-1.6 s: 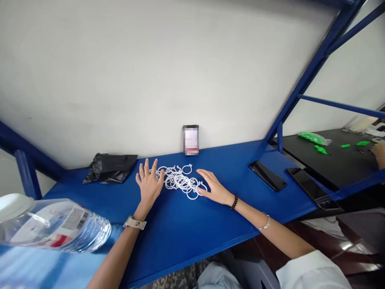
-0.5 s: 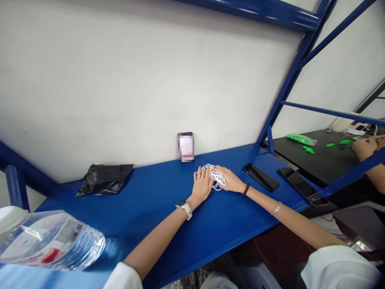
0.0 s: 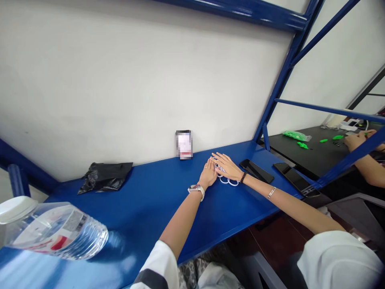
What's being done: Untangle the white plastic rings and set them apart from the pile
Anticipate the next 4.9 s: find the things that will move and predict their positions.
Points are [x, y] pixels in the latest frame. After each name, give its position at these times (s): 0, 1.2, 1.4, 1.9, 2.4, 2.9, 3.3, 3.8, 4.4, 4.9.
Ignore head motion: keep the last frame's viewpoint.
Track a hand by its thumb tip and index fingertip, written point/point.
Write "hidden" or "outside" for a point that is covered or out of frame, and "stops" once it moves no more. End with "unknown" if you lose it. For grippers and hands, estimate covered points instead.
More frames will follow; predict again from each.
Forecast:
single white plastic ring: hidden hidden [188, 172] [186, 169] [186, 167] [187, 163] [186, 165] [190, 166] stops
left hand: [218, 168]/[214, 160] [190, 172]/[188, 164] [193, 174]/[189, 164] [189, 167]/[187, 167] [185, 158]/[185, 173] [183, 157]/[185, 164] [185, 158]/[186, 167] [191, 164]/[190, 171] [190, 163]/[190, 172] [194, 167]/[191, 165]
right hand: [215, 170]/[210, 159] [191, 172]/[191, 174] [192, 172]/[192, 171] [189, 166]/[188, 168] [188, 162]/[190, 171] [191, 159]/[193, 166] [185, 171]/[190, 172] [190, 164]/[190, 164] [190, 165]/[189, 165] [194, 161]/[191, 160]

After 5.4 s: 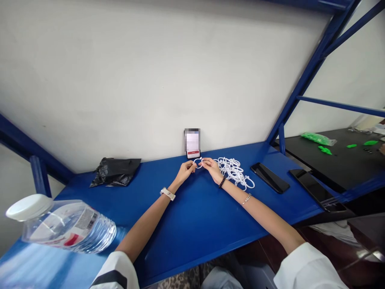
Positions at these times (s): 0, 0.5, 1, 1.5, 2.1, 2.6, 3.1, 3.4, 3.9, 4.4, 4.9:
left hand: [198, 164]/[196, 168] [201, 168]/[198, 172] [198, 165]/[196, 168] [198, 164]/[196, 167] [200, 165]/[200, 169] [196, 161]/[198, 174] [195, 159]/[197, 173] [195, 160]/[198, 167] [196, 162]/[196, 169] [201, 168]/[194, 159] [200, 166]/[194, 159]
right hand: [201, 163]/[202, 160] [200, 164]/[197, 165] [198, 165]/[196, 165] [197, 166]/[201, 167] [199, 164]/[201, 166] [199, 163]/[201, 170] [198, 165]/[198, 168] [198, 165]/[198, 168] [199, 165]/[197, 164] stops

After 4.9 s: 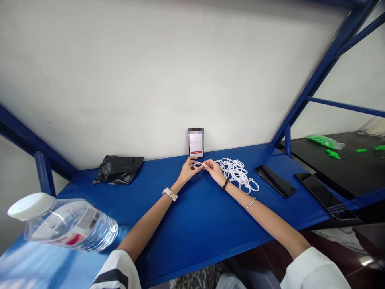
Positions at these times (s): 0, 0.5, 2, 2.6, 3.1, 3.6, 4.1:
left hand: [203, 167]/[197, 159] [203, 166]/[199, 160] [200, 162]/[199, 172] [203, 165]/[201, 167] [201, 164]/[199, 165] [204, 171]/[202, 171] [205, 170]/[201, 164]

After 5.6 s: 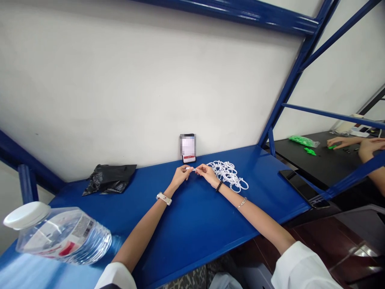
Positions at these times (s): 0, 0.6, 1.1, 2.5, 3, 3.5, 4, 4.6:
left hand: [194, 168]/[191, 170] [197, 172]/[194, 168] [197, 173]/[194, 166] [192, 165]/[192, 175] [197, 171]/[195, 171] [191, 164]/[190, 180] [190, 164]/[190, 178] [199, 175]/[195, 171]

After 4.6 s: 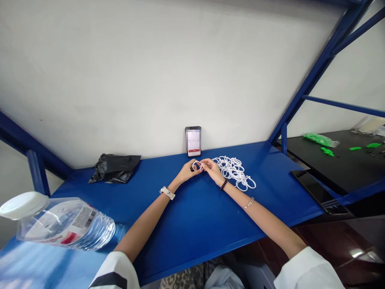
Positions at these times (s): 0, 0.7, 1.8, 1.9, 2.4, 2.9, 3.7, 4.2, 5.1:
single white plastic ring: [197, 165] [199, 163] [196, 163] [196, 163] [195, 164] [198, 163] [205, 158] [205, 158] [199, 166]
left hand: [204, 170]/[200, 166] [201, 166]/[198, 165] [199, 165]/[198, 164] [199, 165]/[198, 164] [196, 158]/[197, 168] [199, 171]/[202, 170] [196, 168]/[202, 156] [196, 168]/[202, 161] [196, 164]/[198, 159]

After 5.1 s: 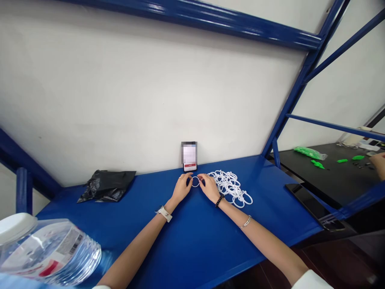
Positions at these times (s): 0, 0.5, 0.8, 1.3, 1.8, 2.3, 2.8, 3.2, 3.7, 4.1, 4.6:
left hand: [192, 179]/[194, 174] [194, 184]/[197, 174] [197, 187]/[198, 177] [193, 185]/[197, 176] [197, 182]/[198, 182] [194, 178]/[194, 179] [196, 179]/[195, 176] [198, 181]/[196, 177] [198, 180]/[198, 178] [198, 181]/[197, 183] [198, 181]/[194, 187]

